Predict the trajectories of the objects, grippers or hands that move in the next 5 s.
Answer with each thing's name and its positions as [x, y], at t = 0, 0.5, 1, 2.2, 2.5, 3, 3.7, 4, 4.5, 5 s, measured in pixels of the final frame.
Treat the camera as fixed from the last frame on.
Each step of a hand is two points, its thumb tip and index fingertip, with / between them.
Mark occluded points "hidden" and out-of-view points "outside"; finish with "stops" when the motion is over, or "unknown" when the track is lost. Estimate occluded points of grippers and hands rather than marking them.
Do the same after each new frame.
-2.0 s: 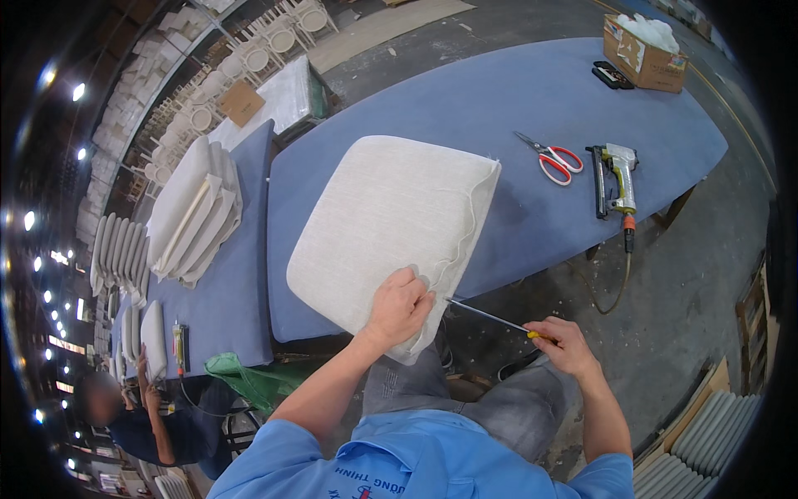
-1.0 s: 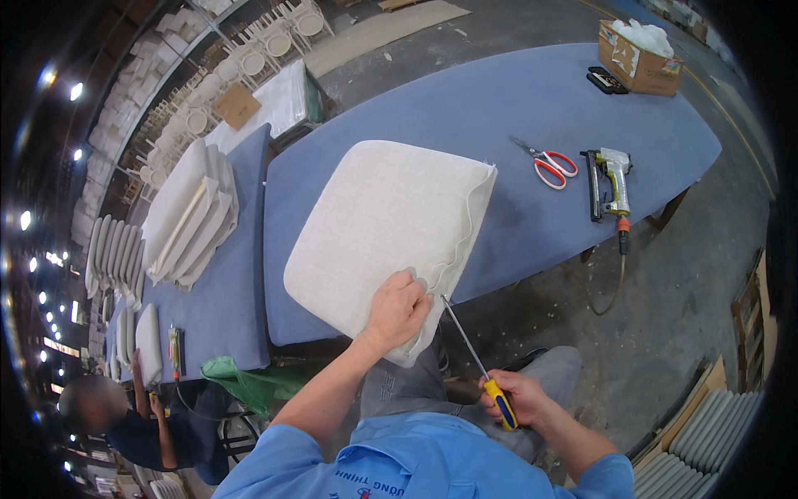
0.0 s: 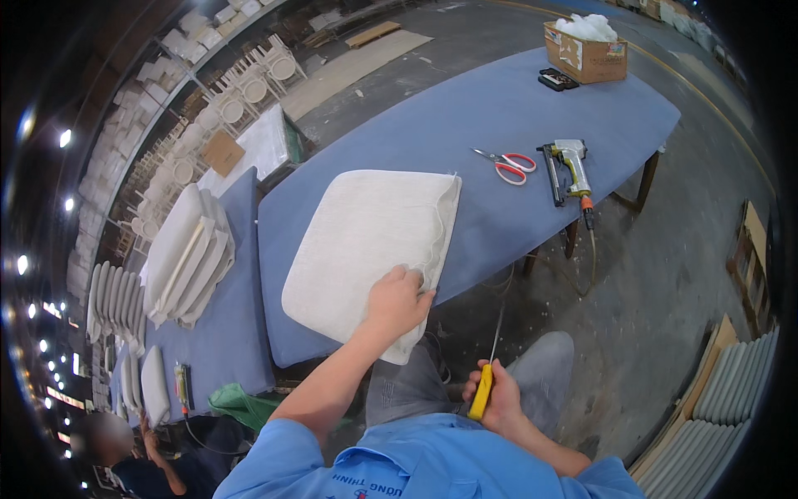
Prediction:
yellow-handled screwdriver: [491, 359] [500, 348] [497, 337] [509, 303] [506, 297] [493, 339] [499, 318] stops
left hand: [426, 288]/[414, 289] [419, 292]/[404, 298] [419, 297]/[405, 304] [424, 298]/[411, 304] [426, 299]/[412, 305] [422, 295]/[407, 303] stops
right hand: [493, 358]/[479, 363] [501, 368]/[493, 355] [515, 356]/[508, 338] [546, 321]/[515, 295] [538, 313]/[505, 287] [509, 358]/[497, 339] [522, 333]/[508, 314] [511, 336]/[496, 320] [518, 335]/[506, 317] [516, 332]/[504, 313]

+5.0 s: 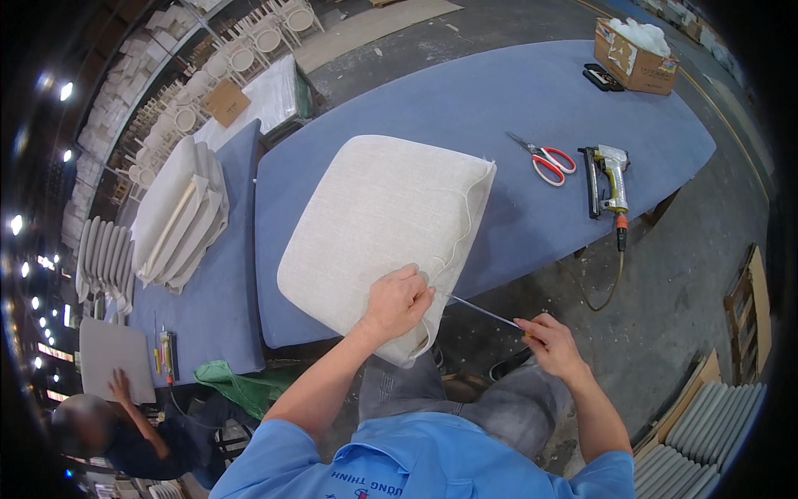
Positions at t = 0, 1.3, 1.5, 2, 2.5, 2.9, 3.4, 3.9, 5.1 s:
beige fabric-covered seat cushion: [382, 240] [382, 239] [381, 240] [380, 241] [381, 242] [380, 239] [378, 239] [386, 241] [409, 228]
yellow-handled screwdriver: [512, 324] [491, 344] [474, 369] [451, 371] [450, 376] [504, 370] [493, 324] [507, 325] [593, 348]
left hand: [432, 290]/[414, 298] [432, 290]/[414, 298] [433, 287]/[415, 295] [435, 281]/[418, 288] [435, 281]/[420, 287] [431, 281]/[421, 281] [438, 266]/[426, 263] [455, 259]/[454, 248] [534, 324]/[534, 316]
right hand: [525, 340]/[517, 319] [500, 363]/[501, 355] [484, 376]/[474, 381] [454, 360]/[447, 374] [449, 366]/[444, 377] [501, 345]/[498, 354] [482, 306]/[476, 300] [504, 306]/[498, 309] [574, 349]/[570, 345]

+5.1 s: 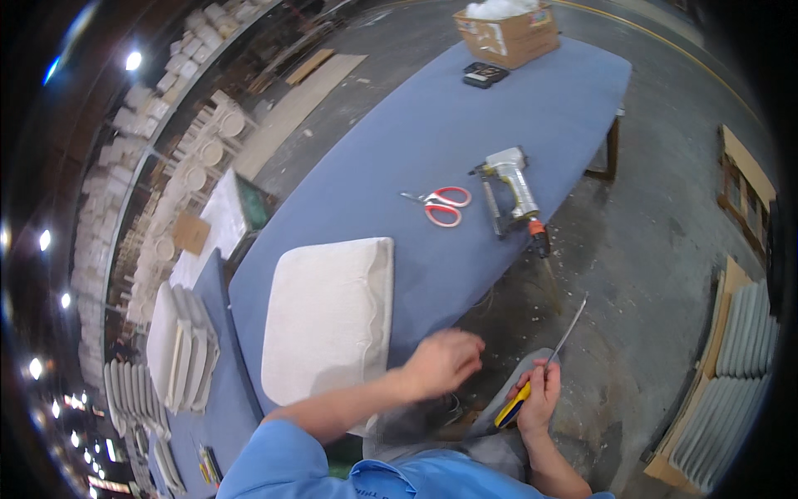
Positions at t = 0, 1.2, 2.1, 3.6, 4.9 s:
beige fabric-covered seat cushion: [329, 327] [240, 337] [232, 363] [220, 366] [239, 388]
yellow-handled screwdriver: [546, 364] [416, 228] [416, 228] [416, 228] hidden
left hand: [477, 363]/[474, 357] [236, 406]/[215, 382] [194, 374]/[199, 360] [204, 382]/[207, 365] [284, 444]/[242, 435]
right hand: [536, 367]/[533, 362] [268, 139]/[286, 153] [212, 380]/[207, 340] [207, 366]/[204, 345] [282, 455]/[275, 468]

